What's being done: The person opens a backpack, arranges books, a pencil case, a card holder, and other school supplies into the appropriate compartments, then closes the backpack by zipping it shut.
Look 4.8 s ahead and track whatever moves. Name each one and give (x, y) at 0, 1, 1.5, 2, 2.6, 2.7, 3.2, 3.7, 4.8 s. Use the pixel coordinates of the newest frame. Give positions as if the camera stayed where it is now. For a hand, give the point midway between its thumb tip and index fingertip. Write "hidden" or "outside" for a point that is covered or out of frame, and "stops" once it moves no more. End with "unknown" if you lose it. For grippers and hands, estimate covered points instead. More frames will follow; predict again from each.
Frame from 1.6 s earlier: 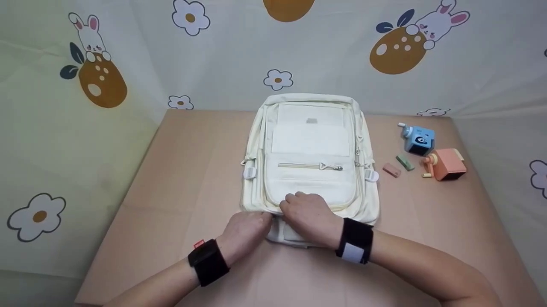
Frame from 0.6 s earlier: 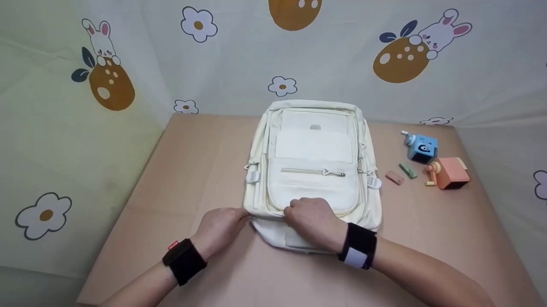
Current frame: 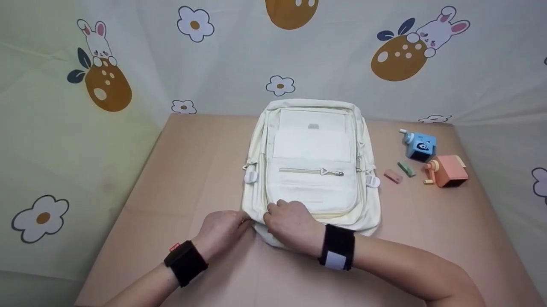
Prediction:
left hand: (246, 225) (234, 199) (233, 202) (234, 196) (238, 176) (238, 174) (239, 174) (240, 173) (299, 194)
right hand: (269, 228) (275, 226) (259, 226) (263, 224) (264, 222) (264, 223) (263, 224) (275, 220) (364, 168)

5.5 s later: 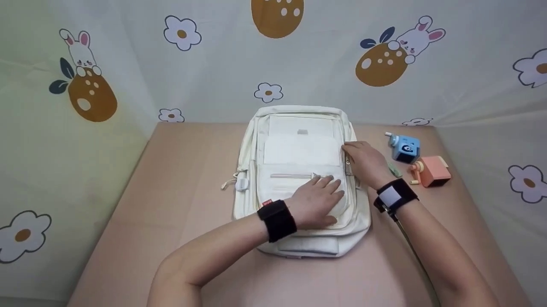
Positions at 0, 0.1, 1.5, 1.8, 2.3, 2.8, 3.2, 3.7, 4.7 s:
left hand: (335, 207) (337, 195) (335, 182) unknown
right hand: (341, 154) (343, 155) (353, 167) (355, 169) (353, 168) (353, 168) (352, 169) (354, 171) (355, 184)

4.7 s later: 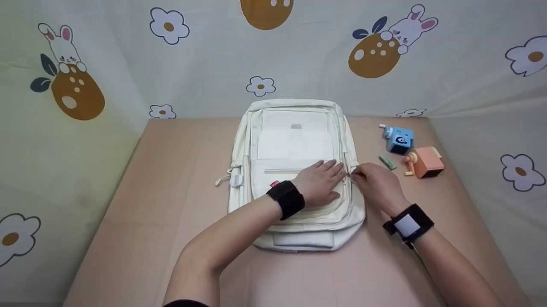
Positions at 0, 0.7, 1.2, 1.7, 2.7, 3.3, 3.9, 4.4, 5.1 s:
left hand: (339, 186) (339, 186) (337, 193) (329, 195) (317, 217) (311, 215) (292, 222) (291, 219) (268, 222)
right hand: (349, 177) (352, 190) (352, 193) (352, 195) (355, 210) (344, 220) (341, 225) (323, 226) (316, 228)

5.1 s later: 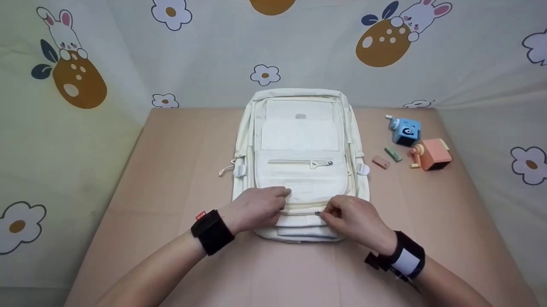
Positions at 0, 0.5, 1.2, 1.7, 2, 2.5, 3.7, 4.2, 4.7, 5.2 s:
left hand: (272, 213) (276, 208) (262, 208) (266, 205) (266, 205) (264, 208) (272, 220) (260, 219) (257, 218) (255, 216)
right hand: (320, 219) (301, 219) (297, 218) (295, 219) (283, 221) (292, 211) (284, 215) (285, 215) (276, 218) (277, 214)

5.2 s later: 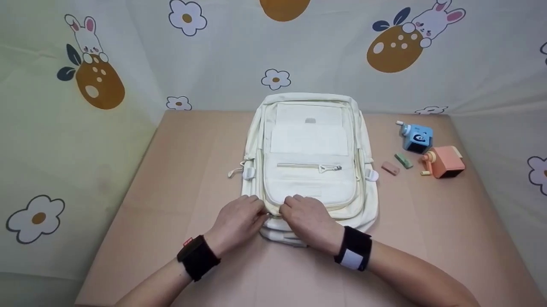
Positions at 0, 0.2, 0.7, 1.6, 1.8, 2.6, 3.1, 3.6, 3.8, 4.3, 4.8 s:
left hand: (262, 218) (259, 216) (251, 203) (250, 197) (249, 189) (250, 156) (250, 156) (255, 157) (271, 177) (274, 186) (279, 159)
right hand: (283, 217) (284, 217) (280, 217) (277, 214) (277, 214) (278, 216) (305, 219) (334, 214) (334, 209) (341, 186) (350, 162)

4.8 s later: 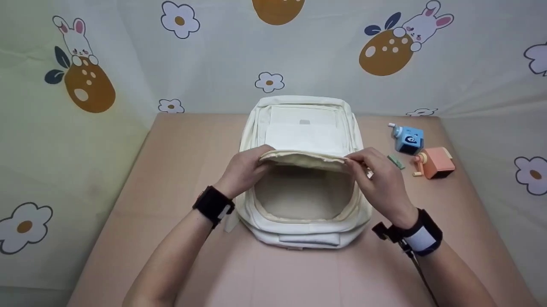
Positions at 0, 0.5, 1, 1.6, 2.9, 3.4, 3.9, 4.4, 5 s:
pink crank pencil sharpener: (436, 163) (436, 163) (435, 162) (437, 145) (290, 167) (280, 165) (282, 169) stops
left hand: (273, 162) (272, 140) (267, 137) (269, 136) (271, 130) (271, 129) (271, 132) stops
right hand: (345, 164) (396, 149) (437, 160) (431, 150) (292, 168) (288, 166) (350, 157) (413, 131) (399, 146)

